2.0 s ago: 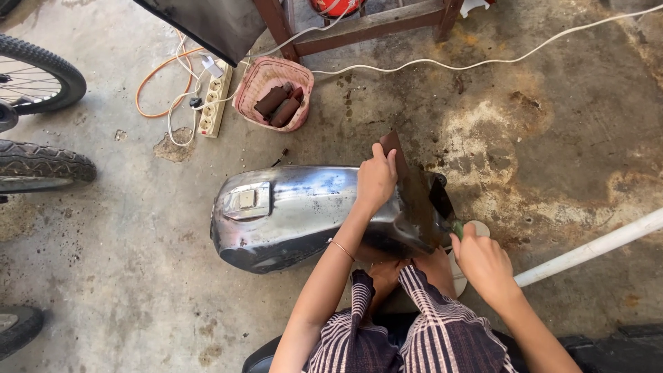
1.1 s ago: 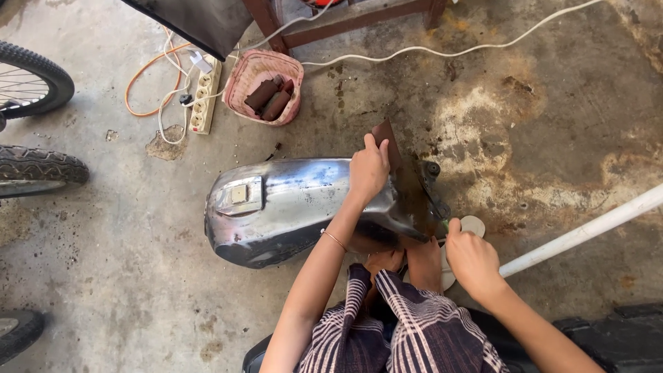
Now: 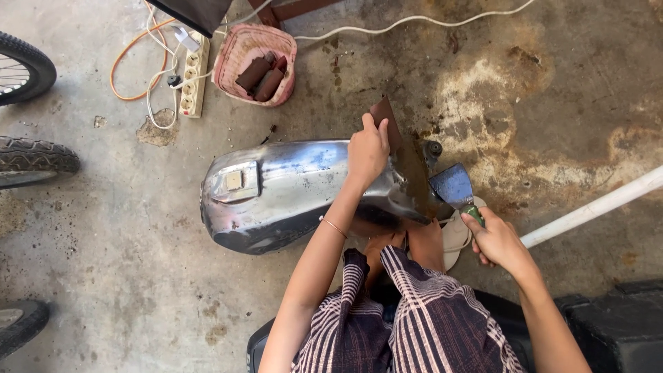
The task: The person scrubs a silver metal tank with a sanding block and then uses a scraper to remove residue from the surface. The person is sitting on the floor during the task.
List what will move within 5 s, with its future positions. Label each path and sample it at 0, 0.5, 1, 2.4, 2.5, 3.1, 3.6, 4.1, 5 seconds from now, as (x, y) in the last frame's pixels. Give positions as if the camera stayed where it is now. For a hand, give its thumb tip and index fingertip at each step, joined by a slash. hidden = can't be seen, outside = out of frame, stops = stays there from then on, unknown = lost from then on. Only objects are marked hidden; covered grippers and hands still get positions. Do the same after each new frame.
green-handled metal scraper: (461, 199) (460, 196) (457, 193) (456, 190) (455, 187) (458, 194) (454, 189) (453, 189) (451, 181)
right hand: (466, 219)/(471, 227) (466, 215)/(466, 226) (459, 210)/(463, 218) (462, 209)/(468, 193) (461, 206)/(467, 190) (466, 217)/(470, 197) (461, 206)/(466, 185) (459, 205)/(465, 185) (458, 200)/(465, 181)

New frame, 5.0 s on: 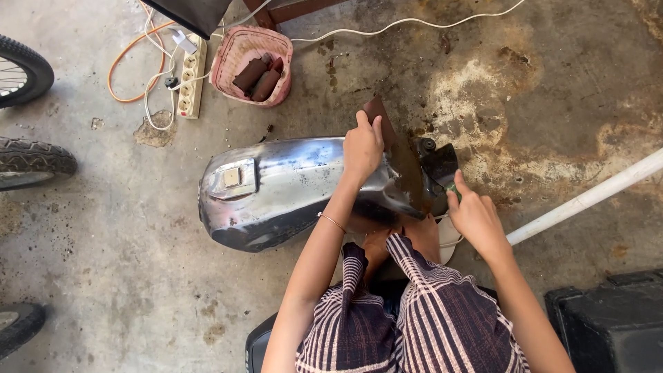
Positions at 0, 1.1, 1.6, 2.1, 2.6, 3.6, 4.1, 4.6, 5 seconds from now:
green-handled metal scraper: (445, 176) (440, 180) (426, 147) (446, 179) (434, 218) (425, 214) (424, 212) (426, 207) (420, 201)
right hand: (453, 195)/(459, 176) (446, 205)/(453, 180) (429, 175)/(435, 150) (454, 200)/(456, 185) (452, 246)/(444, 230) (443, 242)/(434, 228) (442, 235)/(433, 220) (445, 231)/(435, 217) (437, 223)/(429, 209)

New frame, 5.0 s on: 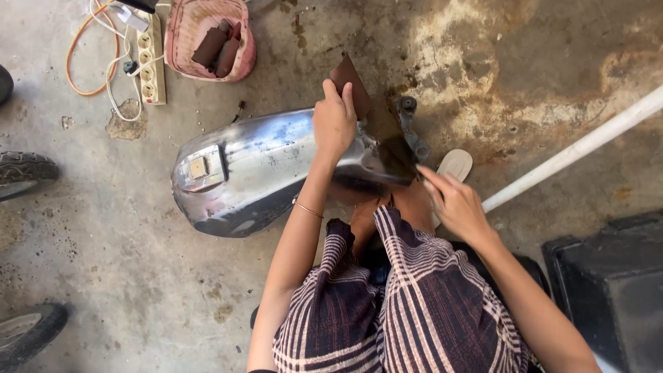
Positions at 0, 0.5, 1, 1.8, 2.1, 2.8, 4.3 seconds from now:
green-handled metal scraper: (408, 164) (404, 143) (413, 152) (397, 113) (401, 97) (434, 146) (433, 152)
brown sandpaper piece: (349, 79) (346, 79) (340, 83) (336, 80) stops
right hand: (428, 185)/(418, 171) (425, 161)/(415, 149) (432, 172)/(423, 158) (410, 129)/(405, 119) (417, 110)/(413, 104) (442, 157)/(444, 145) (440, 167)/(450, 153)

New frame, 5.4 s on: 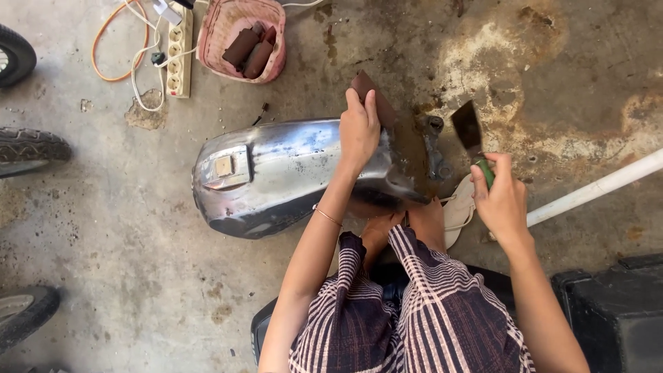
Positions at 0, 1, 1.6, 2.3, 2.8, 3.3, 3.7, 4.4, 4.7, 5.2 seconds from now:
green-handled metal scraper: (473, 145) (465, 150) (458, 159) (454, 138) (460, 170) (460, 165) (450, 136) (458, 158) (450, 135) (457, 149)
right hand: (473, 168)/(484, 157) (469, 169)/(476, 158) (472, 181)/(469, 174) (468, 160)/(465, 150) (470, 195)/(475, 176) (466, 190)/(462, 173) (455, 161)/(451, 146) (464, 184)/(457, 170) (453, 157)/(446, 145) (464, 170)/(455, 161)

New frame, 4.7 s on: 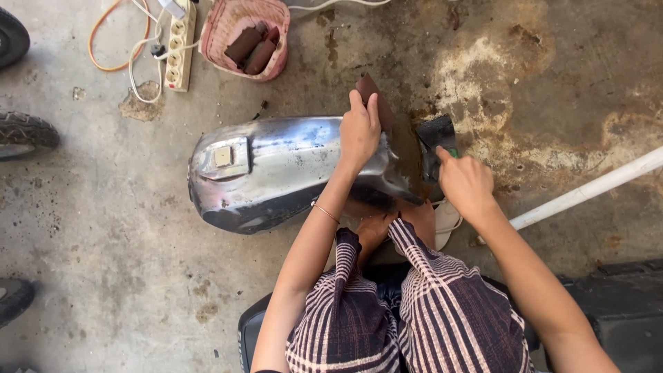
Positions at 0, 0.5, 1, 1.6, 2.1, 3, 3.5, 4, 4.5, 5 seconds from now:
green-handled metal scraper: (442, 141) (450, 153) (445, 141) (448, 159) (435, 127) (425, 174) (421, 150) (425, 170) (430, 180) (432, 161)
right hand: (445, 161)/(438, 150) (455, 173)/(447, 165) (454, 163)/(445, 155) (452, 183)/(442, 171) (436, 152)/(429, 137) (435, 195)/(428, 177) (434, 166)/(426, 155) (442, 194)/(430, 176) (448, 203)/(433, 186) (453, 176)/(441, 168)

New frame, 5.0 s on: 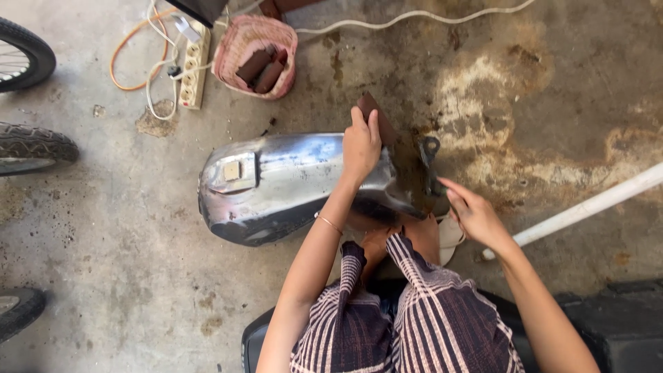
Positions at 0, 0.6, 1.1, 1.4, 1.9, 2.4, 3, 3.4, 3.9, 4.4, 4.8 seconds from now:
green-handled metal scraper: (432, 177) (429, 192) (433, 191) (431, 187) (425, 168) (456, 201) (443, 171) (460, 205) (447, 179) (446, 173) (452, 201)
right hand: (453, 192)/(441, 184) (451, 211)/(439, 201) (454, 207)/(442, 198) (450, 205)/(439, 196) (444, 181)/(434, 172) (459, 224)/(459, 204) (447, 189)/(463, 167) (460, 228)/(474, 196) (452, 202)/(453, 181) (454, 196)/(445, 177) (462, 228)/(449, 209)

